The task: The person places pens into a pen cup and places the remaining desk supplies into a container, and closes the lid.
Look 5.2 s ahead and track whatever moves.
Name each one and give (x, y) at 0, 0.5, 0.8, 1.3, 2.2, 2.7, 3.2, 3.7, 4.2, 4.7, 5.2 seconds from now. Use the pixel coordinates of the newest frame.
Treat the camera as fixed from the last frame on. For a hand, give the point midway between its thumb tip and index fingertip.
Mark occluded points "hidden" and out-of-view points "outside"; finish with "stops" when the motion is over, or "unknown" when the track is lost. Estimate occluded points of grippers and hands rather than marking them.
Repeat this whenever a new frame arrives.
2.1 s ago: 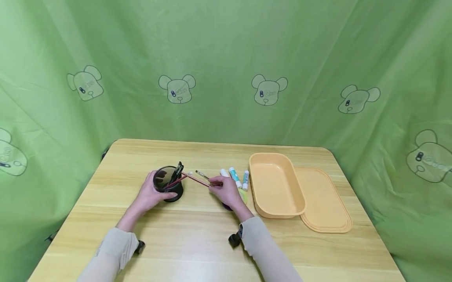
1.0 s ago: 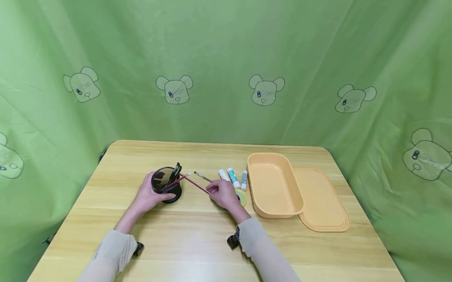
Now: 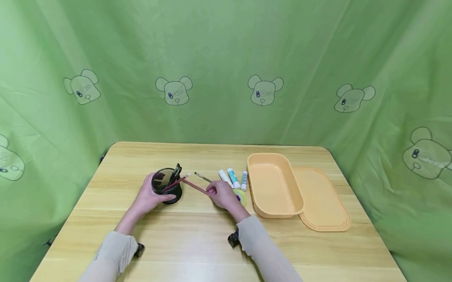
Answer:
red pencil: (196, 187) (196, 186) (197, 185) (197, 180) (197, 161) (197, 158) (194, 164) (193, 174) (187, 182) (182, 183) (179, 185)
right hand: (220, 191) (219, 188) (219, 187) (222, 184) (228, 173) (229, 171) (231, 171) (228, 173) (219, 174) (211, 175) (206, 174)

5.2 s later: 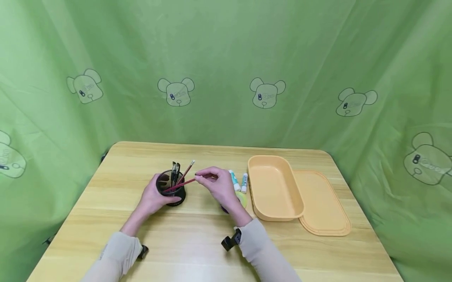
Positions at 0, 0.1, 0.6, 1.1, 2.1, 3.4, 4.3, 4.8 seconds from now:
black and clear pen: (209, 182) (209, 182) (209, 182) (209, 182) (209, 182) (210, 182) (202, 189) (202, 179)
right hand: (207, 175) (206, 175) (203, 176) (202, 177) (220, 178) (218, 188) (217, 189) (216, 182)

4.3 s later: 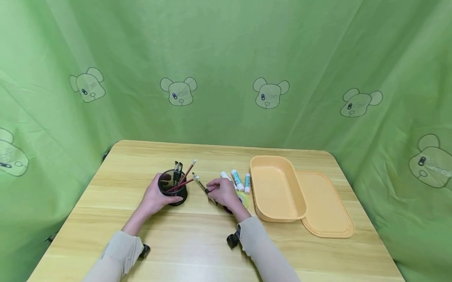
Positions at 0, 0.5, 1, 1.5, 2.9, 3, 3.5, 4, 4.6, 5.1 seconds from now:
black and clear pen: (205, 190) (205, 180) (208, 177) (210, 177) (210, 176) (210, 175) (214, 172) (216, 174) (219, 171) (220, 175)
right hand: (219, 189) (218, 182) (220, 179) (222, 177) (224, 176) (224, 176) (228, 174) (231, 174) (235, 170) (236, 171)

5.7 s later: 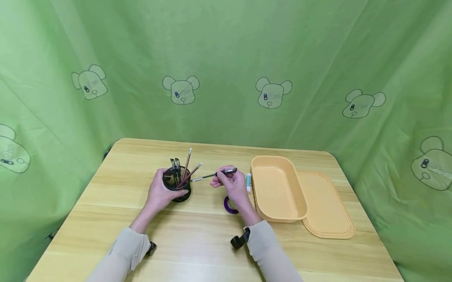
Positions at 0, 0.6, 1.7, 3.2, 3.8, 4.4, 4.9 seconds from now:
black and clear pen: (214, 175) (200, 177) (187, 182) stops
left hand: (190, 181) (191, 180) (192, 181) (191, 181) (188, 175) (232, 178) (241, 174)
right hand: (228, 172) (213, 174) (202, 179) (205, 179) (222, 174) (276, 165) (307, 168)

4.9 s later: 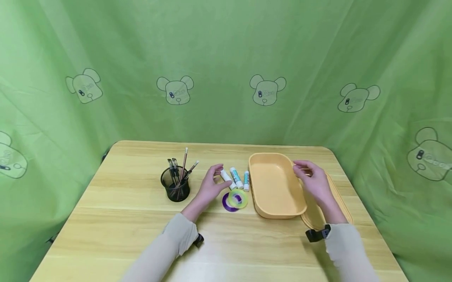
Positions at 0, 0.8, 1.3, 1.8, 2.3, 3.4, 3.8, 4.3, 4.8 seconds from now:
white glue stick: (227, 179) (227, 179) (227, 178) (228, 178) (228, 177) (245, 172) (258, 172) (271, 173) (274, 175)
left hand: (238, 172) (239, 175) (239, 176) (240, 177) (240, 176) (254, 170) (268, 170) (281, 171) (284, 173)
right hand: (303, 164) (307, 176) stops

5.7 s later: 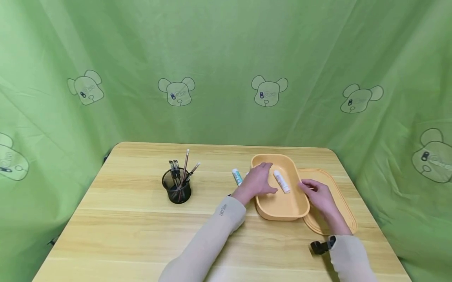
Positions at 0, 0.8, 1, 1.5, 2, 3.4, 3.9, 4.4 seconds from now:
teal and white glue stick: (237, 177) (237, 177) (237, 177) (237, 177) (240, 179) (247, 168) (256, 169) (267, 174)
left hand: (285, 175) (264, 160) (255, 162) (250, 174) (252, 176) (256, 165) (264, 166) (276, 170)

